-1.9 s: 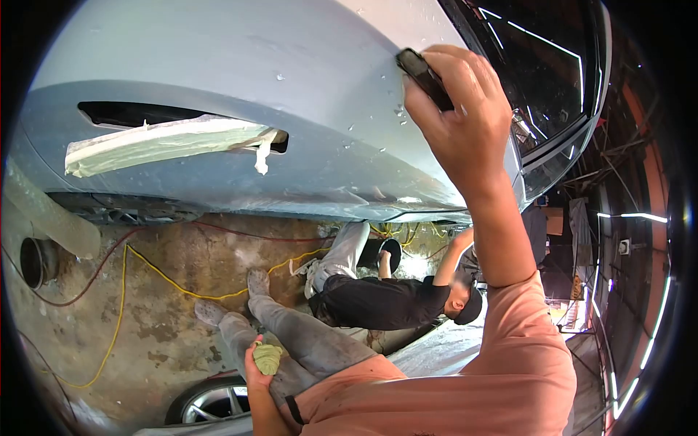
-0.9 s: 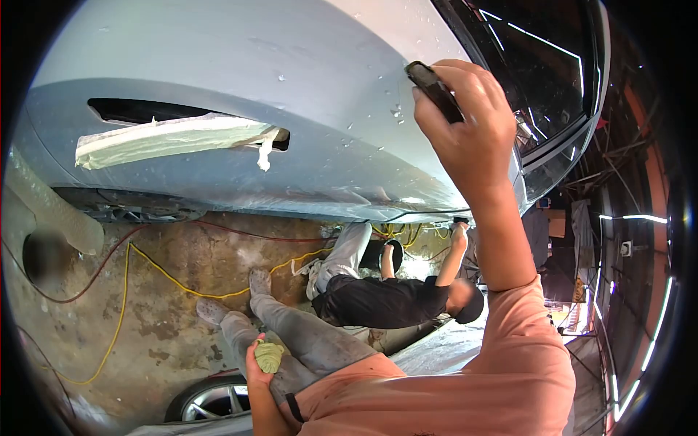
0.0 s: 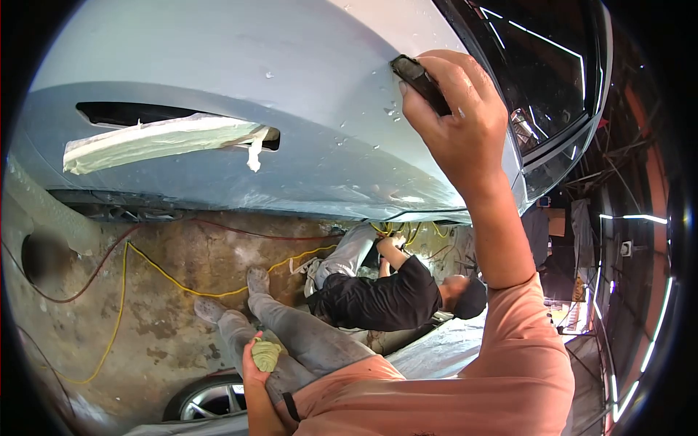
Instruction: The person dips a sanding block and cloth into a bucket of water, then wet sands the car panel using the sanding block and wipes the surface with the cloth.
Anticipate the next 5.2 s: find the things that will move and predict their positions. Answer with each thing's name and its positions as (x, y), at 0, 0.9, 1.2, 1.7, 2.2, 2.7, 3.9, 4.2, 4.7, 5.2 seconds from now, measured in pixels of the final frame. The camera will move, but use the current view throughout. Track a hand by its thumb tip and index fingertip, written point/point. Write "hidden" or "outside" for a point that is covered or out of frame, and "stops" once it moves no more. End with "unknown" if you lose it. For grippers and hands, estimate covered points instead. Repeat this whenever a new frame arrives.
dark sanding block with sandpaper: (421, 84) (456, 263) (466, 321) (478, 293) (478, 275) (477, 272) (428, 134) (396, 105) (392, 98) (399, 96)
yellow-green cloth: (266, 354) (306, 336) (404, 206) (404, 167) (419, 171) (419, 176) hidden hidden outside outside
left hand: (249, 339)/(260, 332) (309, 317)/(261, 267) (431, 174)/(349, 60) (423, 136)/(359, 38) (437, 142)/(381, 52) (436, 148)/(379, 63) (339, 136)/(384, 59) (317, 56)/(381, 51) outside/(388, 13) outside
right hand: (414, 84)/(422, 63) (446, 265)/(462, 248) (457, 327)/(469, 313) (473, 298)/(481, 286) (473, 279)/(479, 267) (473, 276)/(479, 264) (421, 128)/(433, 124) (388, 92)/(408, 100) (386, 86)/(412, 99) (390, 86)/(415, 97)

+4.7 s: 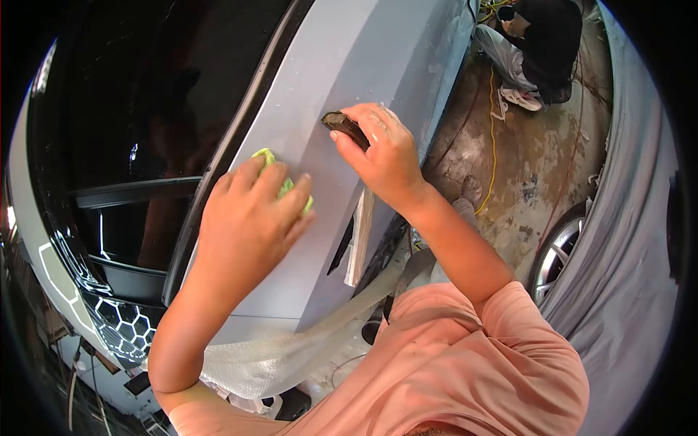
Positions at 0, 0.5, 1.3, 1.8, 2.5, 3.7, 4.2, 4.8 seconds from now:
yellow-green cloth: (285, 183) (280, 191) (289, 173) (291, 160) (292, 154) stops
left hand: (295, 212)/(301, 182) (270, 197)/(285, 174) (283, 166)/(293, 151) (277, 172)/(295, 138) (280, 147)/(294, 127) stops

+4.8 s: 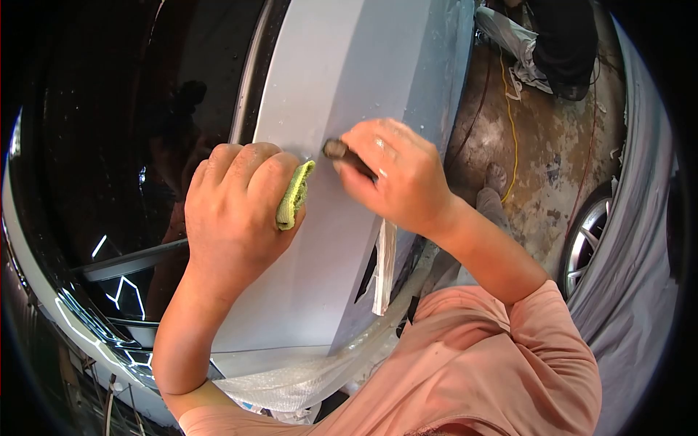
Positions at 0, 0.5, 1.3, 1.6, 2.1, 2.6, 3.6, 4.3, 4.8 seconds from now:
dark sanding block with sandpaper: (350, 159) (496, 246) (610, 143) (625, 106) (620, 85) (619, 75) (620, 77) stops
yellow-green cloth: (294, 194) (295, 185) (453, 152) (421, 124) (418, 107) (425, 90) (422, 105) (423, 111) (451, 90)
left hand: (279, 188)/(289, 163) (281, 191)/(284, 166) (448, 128)/(331, 177) (399, 97)/(315, 185) (394, 83)/(312, 176) (404, 61)/(319, 156) (407, 79)/(319, 168) (402, 87)/(319, 176) (440, 64)/(340, 135)
right hand: (350, 151)/(354, 135) (488, 245)/(497, 230) (610, 155)/(610, 133) (624, 112)/(621, 94) (621, 91)/(616, 75) (620, 82)/(614, 66) (620, 83)/(616, 66) (621, 87)/(615, 70) (620, 88)/(615, 73)

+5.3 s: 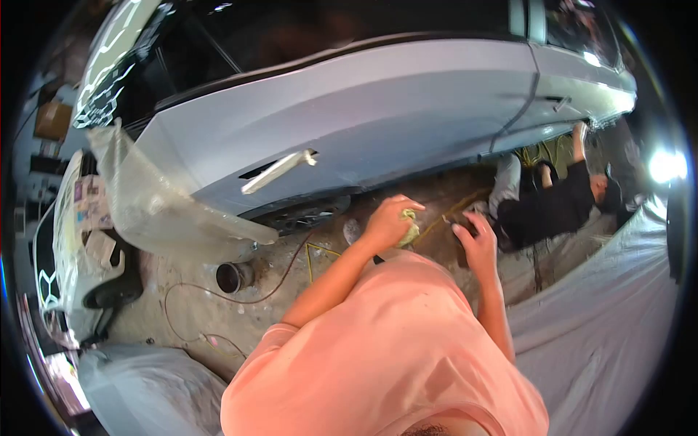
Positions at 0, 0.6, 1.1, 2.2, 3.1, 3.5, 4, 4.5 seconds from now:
dark sanding block with sandpaper: (461, 222) (447, 222) (455, 233) (451, 214) (457, 217) (458, 216) (462, 217) (435, 214)
yellow-green cloth: (408, 228) (423, 219) (429, 227) (422, 226) (422, 234) (422, 233) (427, 229) (408, 229)
left hand: (408, 219)/(419, 205) (437, 209)/(436, 195) (447, 216)/(444, 201) (440, 224)/(429, 211) (438, 224)/(442, 212) (438, 227)/(443, 212) (440, 219)/(441, 206) (420, 217)/(419, 205)
right hand: (458, 228)/(464, 214) (463, 197)/(455, 187) (468, 207)/(457, 194) (449, 219)/(448, 203) (454, 217)/(463, 204) (456, 216)/(463, 203) (460, 217)/(464, 199) (430, 221)/(435, 195)

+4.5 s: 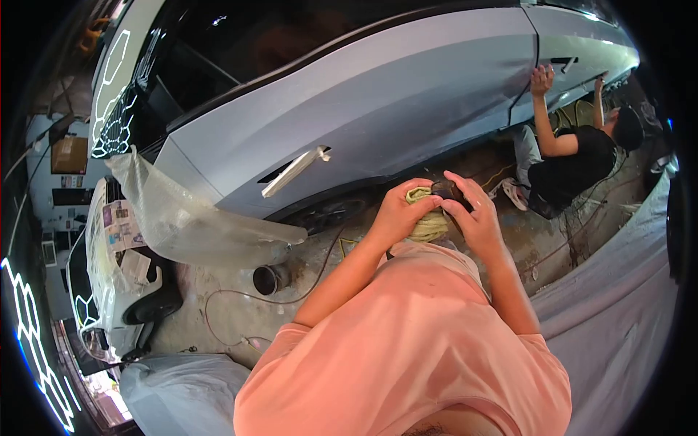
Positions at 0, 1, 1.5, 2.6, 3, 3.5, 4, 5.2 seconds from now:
dark sanding block with sandpaper: (450, 194) (348, 253) (349, 241) (320, 114) stops
yellow-green cloth: (425, 213) (275, 116) (258, 119) (280, 119) (270, 123) stops
left hand: (436, 199)/(434, 187) (314, 134)/(324, 90) (301, 141)/(313, 98) (271, 125)/(285, 107) (263, 121)/(280, 114) (268, 117)/(282, 112) stops
right hand: (445, 203)/(447, 175) (339, 255)/(349, 242) (340, 240)/(350, 229) (316, 115)/(323, 107) stops

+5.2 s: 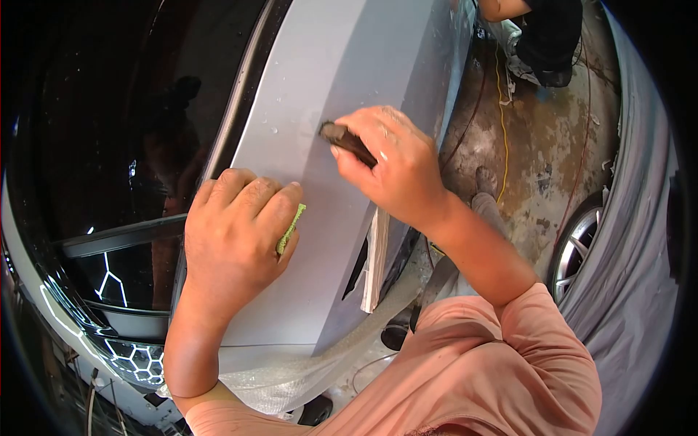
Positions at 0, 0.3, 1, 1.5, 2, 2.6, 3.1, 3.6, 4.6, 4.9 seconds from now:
dark sanding block with sandpaper: (348, 143) (348, 152) (351, 140) (347, 149) (344, 153) (343, 149) (344, 150) (345, 146) (512, 227) (578, 191)
yellow-green cloth: (291, 228) (291, 228) (292, 227) (291, 228) (292, 227) (291, 227) (292, 228) (293, 226) (297, 223) (379, 265)
right hand: (343, 147)/(343, 124) (344, 153)/(343, 130) (347, 144)/(345, 124) (346, 150)/(341, 129) (343, 151)/(338, 136) (344, 146)/(342, 130) (343, 146)/(343, 131) (345, 145)/(343, 130) (505, 230)/(510, 209) (572, 198)/(575, 180)

